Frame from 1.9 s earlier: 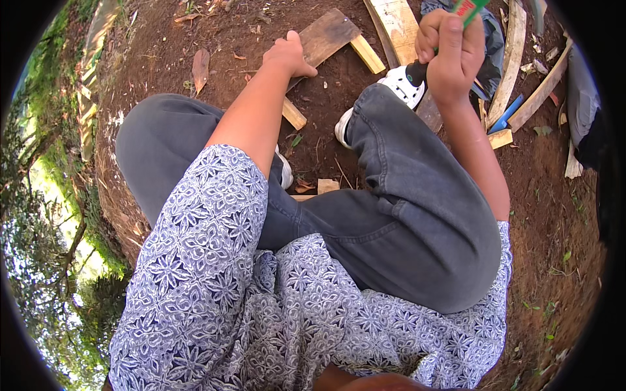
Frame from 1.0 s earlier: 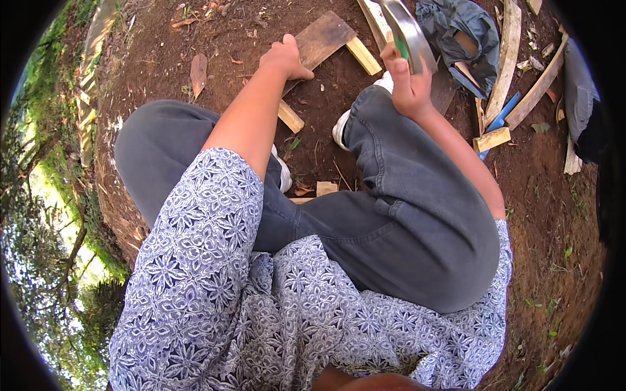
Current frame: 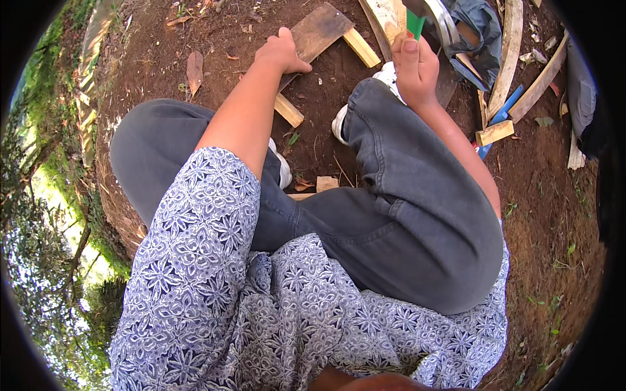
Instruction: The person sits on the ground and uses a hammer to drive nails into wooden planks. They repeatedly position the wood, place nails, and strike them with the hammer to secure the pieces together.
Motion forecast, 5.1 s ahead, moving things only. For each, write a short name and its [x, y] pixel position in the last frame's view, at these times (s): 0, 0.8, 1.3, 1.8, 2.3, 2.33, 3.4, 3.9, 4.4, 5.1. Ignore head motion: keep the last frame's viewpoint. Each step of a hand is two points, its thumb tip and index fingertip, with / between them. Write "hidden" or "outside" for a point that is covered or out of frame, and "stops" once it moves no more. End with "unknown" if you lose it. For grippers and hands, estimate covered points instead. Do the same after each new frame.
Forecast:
green-handled claw hammer: [415, 27] [373, 28] [396, 35] [367, 39] [370, 42] [370, 42] [396, 45] [391, 54] [375, 40] [369, 30]
dark plank with two pale wooden legs: [303, 47] [304, 48] [303, 48] [304, 47] [303, 46] [302, 48] [306, 55] [306, 51] [308, 50] [301, 64]
left hand: [307, 69]/[283, 38] [308, 72]/[282, 43] [307, 71]/[281, 41] [307, 70]/[282, 41] [308, 70]/[281, 41] [308, 70]/[281, 41] [340, 53]/[313, 3] [335, 44]/[318, 4] [336, 44]/[320, 5] [329, 41]/[300, 12]
right hand: [406, 40]/[395, 53] [371, 36]/[367, 47] [391, 37]/[383, 46] [362, 45]/[363, 57] [369, 51]/[372, 47] [371, 50]/[372, 45] [386, 47]/[385, 49] [381, 59]/[380, 61] [367, 62]/[379, 53] [371, 46]/[376, 41]

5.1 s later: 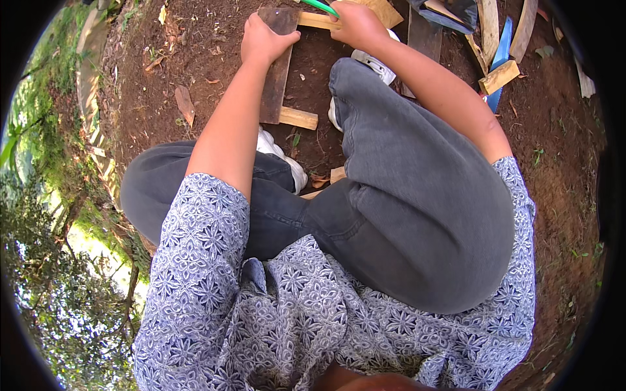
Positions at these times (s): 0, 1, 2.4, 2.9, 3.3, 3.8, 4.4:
green-handled claw hammer: [328, 10] [419, 0] [314, 24] [350, 7] [311, 22] [343, 28] [296, 24]
dark plank with two pale wooden legs: [277, 66] [285, 69] [285, 56] [288, 52] [287, 53] [293, 60] [288, 63]
left hand: [295, 35]/[257, 17] [299, 36]/[256, 27] [276, 36]/[262, 49] [277, 34]/[266, 50] [275, 36]/[263, 50] stops
right hand: [337, 25]/[340, 19] outside/[398, 2] [304, 29]/[310, 32] [334, 17]/[349, 18] [300, 29]/[307, 30] [332, 31]/[333, 34] [275, 26]/[289, 12]

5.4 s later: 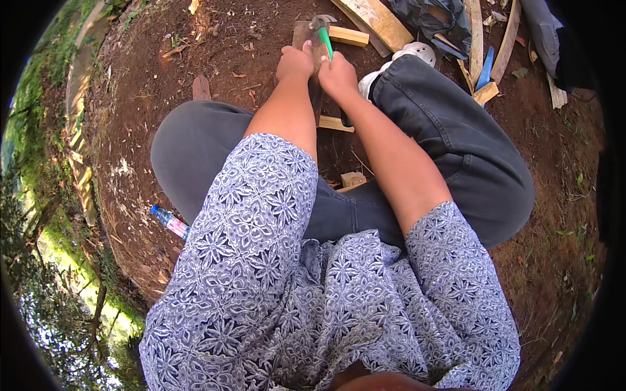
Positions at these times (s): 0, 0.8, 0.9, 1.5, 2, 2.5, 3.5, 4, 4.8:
green-handled claw hammer: [329, 51] [333, 48] [332, 23] [343, 25] [333, 44] [348, 15] [426, 26] [310, 19] [304, 29]
dark plank with two pale wooden legs: [312, 71] [313, 71] [309, 69] [312, 68] [317, 65] [310, 65] [274, 30] [287, 36] [288, 45]
left hand: [309, 43]/[288, 54] [310, 42]/[289, 53] [303, 47]/[284, 58] [307, 44]/[287, 57] [313, 43]/[293, 54] [304, 45]/[286, 56] [312, 24]/[285, 29] [285, 73]/[265, 31] [282, 77]/[264, 39]
right hand: [324, 54]/[331, 57] [327, 48]/[335, 51] [323, 31]/[330, 35] [325, 31]/[331, 31] [330, 54]/[335, 52] [336, 24]/[340, 22] outside [316, 25]/[306, 23] [301, 27]/[293, 25]

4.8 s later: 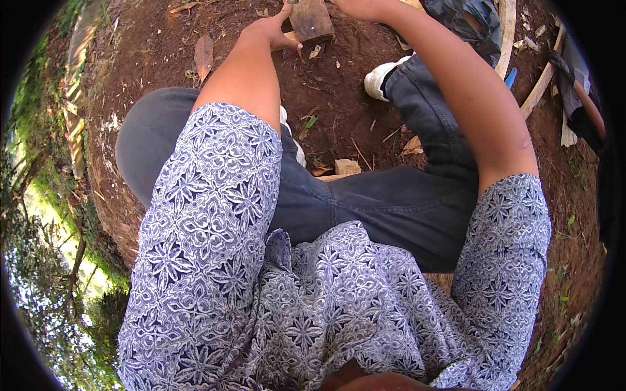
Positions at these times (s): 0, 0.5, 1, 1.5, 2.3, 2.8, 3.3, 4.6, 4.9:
green-handled claw hammer: [331, 3] [326, 9] [320, 3] [294, 1] [495, 18] outside hidden [358, 45] [360, 42]
dark plank with two pale wooden legs: [309, 17] [304, 20] [303, 20] [311, 15] [300, 5] [300, 5] [300, 5] [314, 20] [314, 23]
left hand: [296, 48]/[286, 6] [293, 49]/outside [289, 48]/outside [296, 45]/[292, 2] [404, 337]/[406, 327] [463, 387]/[482, 371] [255, 85]/[246, 56] [295, 42]/[300, 7] [290, 42]/[305, 3]

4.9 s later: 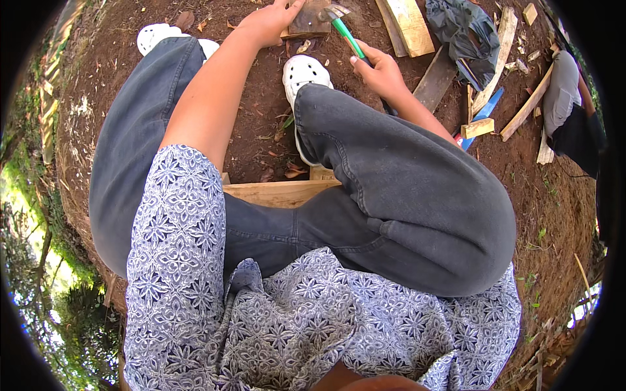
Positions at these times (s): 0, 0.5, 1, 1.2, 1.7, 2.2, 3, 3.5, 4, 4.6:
green-handled claw hammer: [352, 42] [352, 44] [372, 30] [363, 13] [348, 9] [346, 13] [345, 13] [363, 57] [350, 44] [371, 37]
dark plank with two pale wooden legs: [309, 16] [310, 15] [310, 13] [328, 7] [321, 8] [320, 12] [319, 14] [322, 22] [318, 19] hidden
left hand: [277, 34]/outside [280, 32]/outside [275, 40]/[276, 22] [297, 44]/[296, 28] [289, 48]/[292, 32] [305, 50]/[295, 33] [305, 49]/[297, 34] [300, 56]/[290, 29] [298, 53]/[289, 25] unknown
right hand: [352, 60]/[350, 42] [350, 60]/[348, 42] [355, 37]/[359, 35] [341, 4]/outside [328, 6]/outside [327, 9]/outside [327, 9]/outside [359, 68]/[361, 46] [358, 52]/[352, 32] [367, 54]/[348, 33]

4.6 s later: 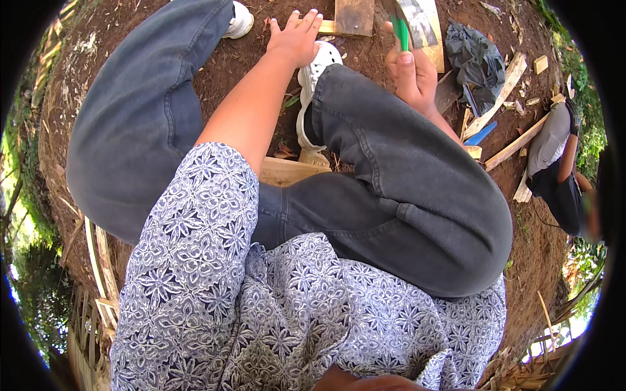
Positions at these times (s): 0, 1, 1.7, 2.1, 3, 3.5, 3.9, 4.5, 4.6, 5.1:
green-handled claw hammer: [403, 39] [381, 41] [431, 40] [422, 46] [395, 48] [388, 47] [377, 58] [414, 48] [419, 54] [383, 57]
right hand: [396, 52]/[382, 30] [385, 50]/[374, 57] [424, 50]/[401, 59] [402, 54]/[391, 66] [389, 57]/[388, 73] [391, 54]/[393, 71] [379, 65]/[380, 80] [412, 61]/[395, 75] [417, 66]/[400, 74] [388, 61]/[389, 81]

